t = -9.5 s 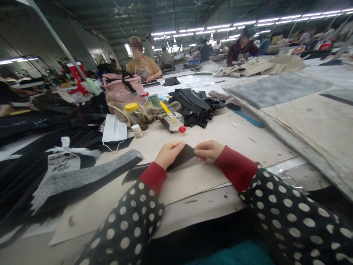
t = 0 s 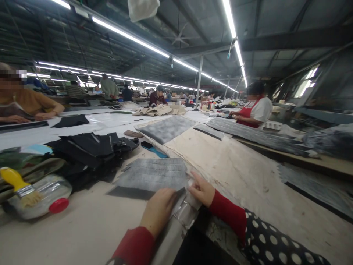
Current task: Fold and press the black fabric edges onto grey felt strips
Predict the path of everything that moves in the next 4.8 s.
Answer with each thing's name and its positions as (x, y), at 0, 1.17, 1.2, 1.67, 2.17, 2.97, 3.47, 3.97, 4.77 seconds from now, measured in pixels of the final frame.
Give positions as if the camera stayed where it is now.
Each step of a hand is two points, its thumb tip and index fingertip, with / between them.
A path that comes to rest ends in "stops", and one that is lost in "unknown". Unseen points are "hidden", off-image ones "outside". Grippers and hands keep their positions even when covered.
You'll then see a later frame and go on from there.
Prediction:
stack of grey felt and black fabric pieces: (152, 177) (161, 177) stops
black fabric strip with grey backing: hidden (169, 184) (169, 184) (80, 179) hidden outside outside stops
left hand: (174, 197)/(178, 196) (162, 191)/(164, 191) (163, 192)/(166, 192) (13, 193)/(9, 191) unknown
right hand: (188, 189)/(187, 174) (169, 202)/(168, 200) (168, 202)/(167, 199) (166, 201)/(164, 194) (166, 204)/(165, 195) outside outside unknown

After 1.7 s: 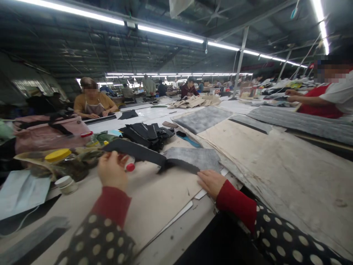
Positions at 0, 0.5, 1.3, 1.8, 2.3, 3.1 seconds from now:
black fabric strip with grey backing: (141, 152) outside (109, 224) (116, 232) stops
left hand: (116, 152)/(114, 151) (34, 155)/(43, 149) (118, 247)/(129, 238) (47, 250)/(51, 247) (30, 260)/(51, 243) (39, 249)/(53, 240)
right hand: (199, 181)/(197, 175) (199, 183)/(198, 176) (137, 220)/(135, 221) (143, 222)/(144, 221) (85, 255)/(91, 251) (61, 245)/(53, 245)

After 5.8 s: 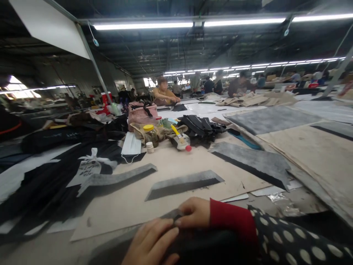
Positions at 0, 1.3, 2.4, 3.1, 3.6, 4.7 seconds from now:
grey felt strip with black edge: (168, 225) (185, 181) stops
left hand: (170, 253)/(177, 224) (154, 191)/(156, 181) (155, 192)/(157, 182) (156, 192)/(156, 182) (155, 191)/(156, 181) (156, 192)/(159, 189)
right hand: (176, 228)/(180, 231) (209, 175)/(216, 179) (210, 176)/(217, 180) (210, 177)/(217, 181) (210, 177)/(216, 180) (213, 178)/(212, 177)

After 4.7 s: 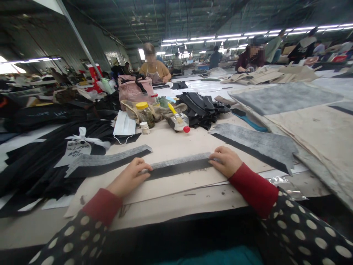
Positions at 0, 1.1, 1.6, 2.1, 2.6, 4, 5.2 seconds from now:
left hand: (150, 174)/(154, 171) (175, 174)/(182, 171) (191, 174)/(191, 177) (214, 164)/(219, 164) (214, 166)/(221, 165) (215, 166)/(221, 165) (215, 168)/(219, 161)
right hand: (211, 161)/(210, 160) (212, 162)/(211, 162) (221, 169)/(213, 167) (233, 159)/(224, 157) (223, 159)/(217, 159) (222, 163)/(218, 164) (225, 168)/(218, 166)

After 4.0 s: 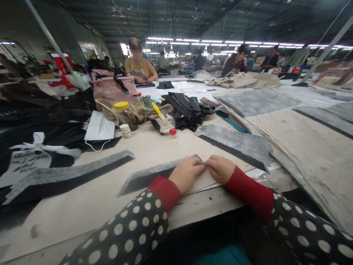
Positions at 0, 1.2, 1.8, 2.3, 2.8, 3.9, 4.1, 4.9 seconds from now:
grey felt strip with black edge: (161, 173) (160, 173) (160, 174) (161, 172) (160, 172) (161, 170) (162, 170) (171, 170)
left hand: (201, 171)/(207, 169) (202, 172)/(206, 165) (202, 172)/(203, 164) (199, 166)/(198, 165) (195, 165)/(192, 153) (187, 158)/(191, 157) (186, 159)/(191, 159) (178, 162)/(185, 161)
right hand: (208, 166)/(205, 167) (211, 171)/(205, 169) (211, 172)/(205, 170) (211, 171)/(205, 169) (202, 158)/(200, 158) (196, 157)/(193, 158) (196, 157)/(194, 158) (195, 164)/(196, 165)

